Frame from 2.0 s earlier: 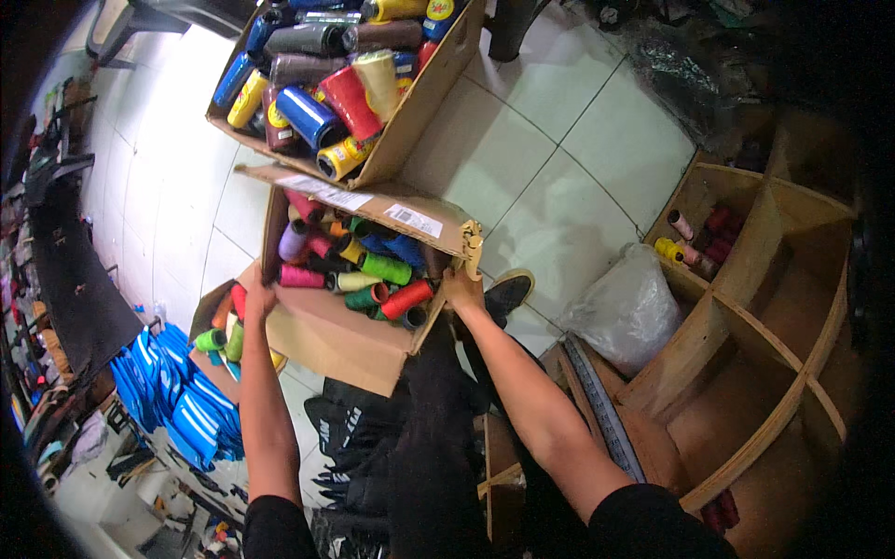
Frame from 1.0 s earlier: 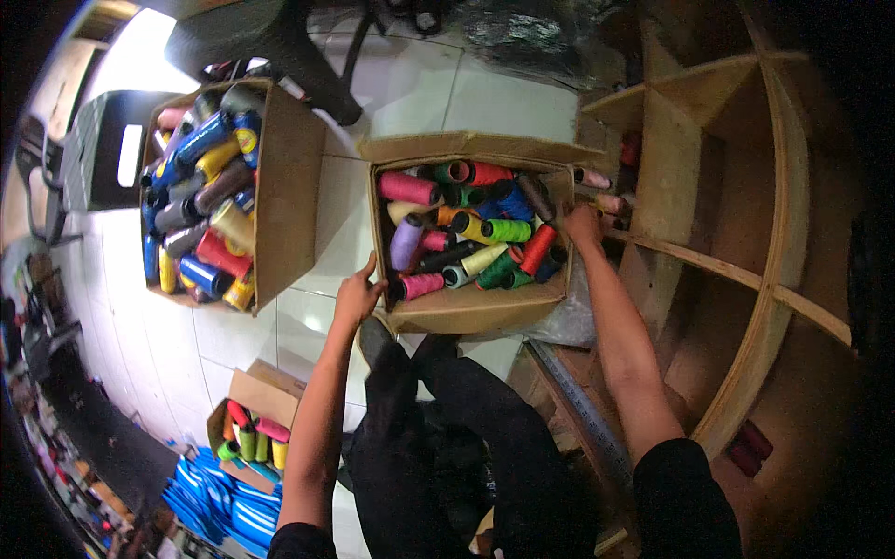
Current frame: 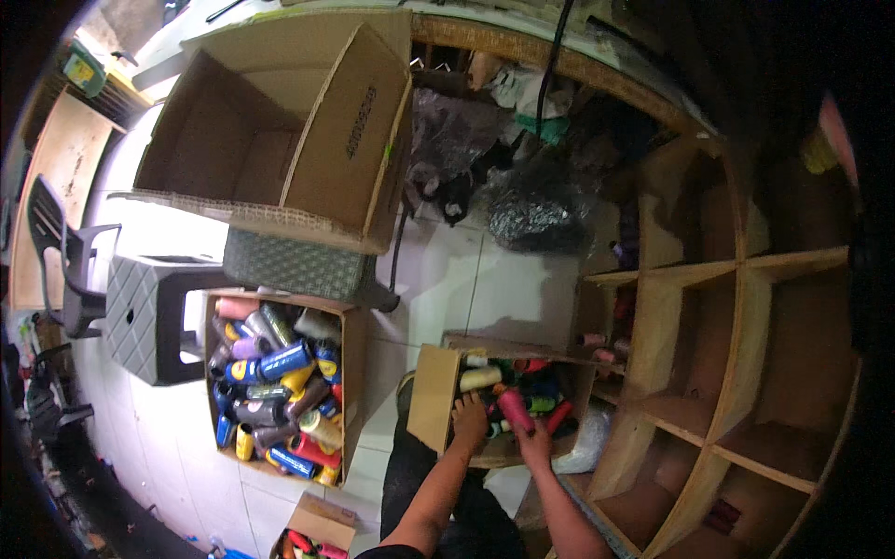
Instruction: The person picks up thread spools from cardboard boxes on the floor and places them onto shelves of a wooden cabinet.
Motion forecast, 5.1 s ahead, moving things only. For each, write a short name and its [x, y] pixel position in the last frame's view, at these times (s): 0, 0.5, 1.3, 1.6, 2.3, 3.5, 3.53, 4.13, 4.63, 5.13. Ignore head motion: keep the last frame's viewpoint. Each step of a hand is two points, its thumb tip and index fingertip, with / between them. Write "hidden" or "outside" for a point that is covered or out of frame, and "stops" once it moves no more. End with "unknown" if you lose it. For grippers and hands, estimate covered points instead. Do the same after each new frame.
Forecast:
pink thread spool: [513, 409] [525, 480] [743, 484] [732, 492] stops
lavender thread spool: [460, 408] [477, 423] [635, 518] [626, 520] [706, 495] [742, 475] stops
navy thread spool: [565, 426] [565, 426] [565, 426] [565, 426] [565, 426] [565, 426] [565, 426] [548, 423] [605, 467] [653, 479]
left hand: [479, 414]/[473, 394] [500, 435]/[501, 409] [673, 519]/[676, 486] [663, 514]/[665, 481] [693, 521]/[733, 478] [526, 407]/[538, 387] [527, 405]/[538, 386] [516, 422]/[523, 387] [575, 460]/[591, 415] [643, 466]/[643, 462]
right hand: [514, 422]/[525, 415] [531, 496]/[554, 486] [747, 484]/[752, 491] [735, 487]/[744, 491] [725, 508]/[726, 501] [566, 454]/[585, 437] [562, 445]/[581, 428] [558, 443]/[563, 437] [600, 488]/[611, 477] [647, 507]/[653, 492]

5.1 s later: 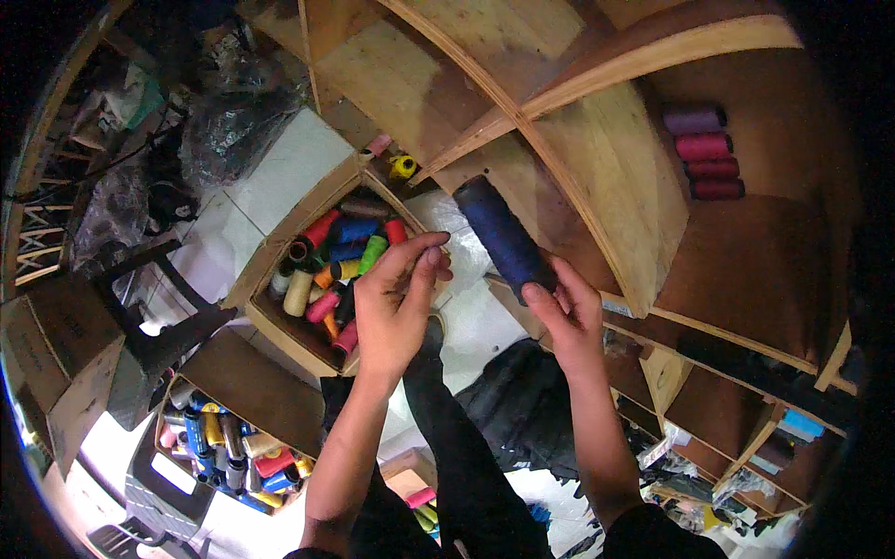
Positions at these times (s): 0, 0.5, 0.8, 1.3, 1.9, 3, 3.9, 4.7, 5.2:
navy thread spool: [503, 239] [533, 234] [465, 304] [458, 282] [473, 256] [708, 115] hidden [686, 90] [686, 90]
dark green thread spool: [390, 282] [390, 282] [390, 282] [390, 282] [390, 282] [390, 282] [390, 282] [496, 218] [612, 181]
cream thread spool: [298, 291] [298, 291] [298, 291] [298, 291] [298, 291] [298, 291] [298, 291] [312, 286] [431, 309]
left hand: [432, 253]/[442, 241] [368, 292]/[380, 273] [398, 344]/[420, 325] [449, 309]/[454, 313] [486, 304]/[486, 294] [601, 328]/[598, 312] [355, 301]/[350, 291] [313, 297]/[288, 276] [437, 338]/[430, 305]
right hand: [524, 289]/[528, 254] [541, 285]/[550, 252] [495, 344]/[494, 300] [485, 328]/[506, 281] [490, 315]/[499, 285] [719, 113]/[735, 108] [427, 276]/[424, 253] [499, 242]/[506, 231] [593, 174]/[594, 180]

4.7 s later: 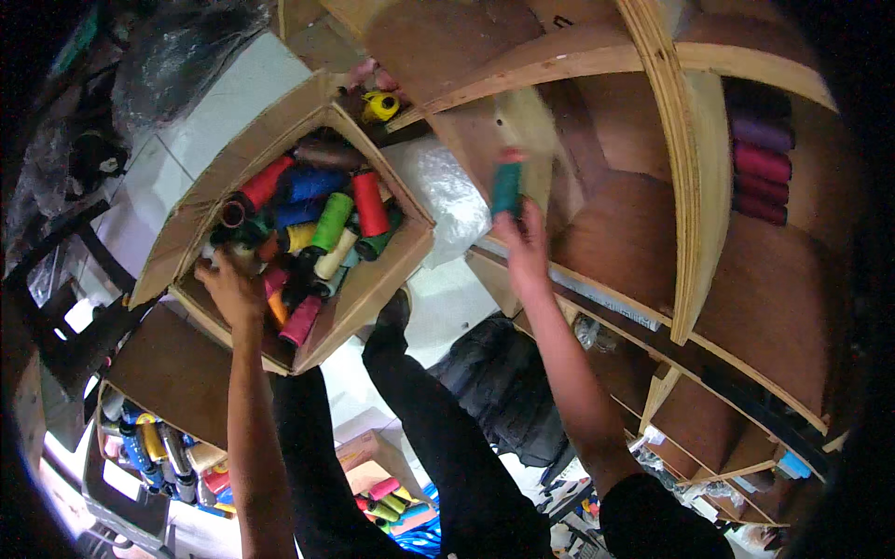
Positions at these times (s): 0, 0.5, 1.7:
dark green thread spool: [508, 186] [625, 159] [612, 154]
cream thread spool: [243, 266] [418, 315] [454, 212]
left hand: [248, 274]/[216, 247] [413, 340]/[402, 291] [386, 304]/[349, 246]
right hand: [500, 215]/[506, 201] [599, 147]/[597, 154] [471, 227]/[472, 216]

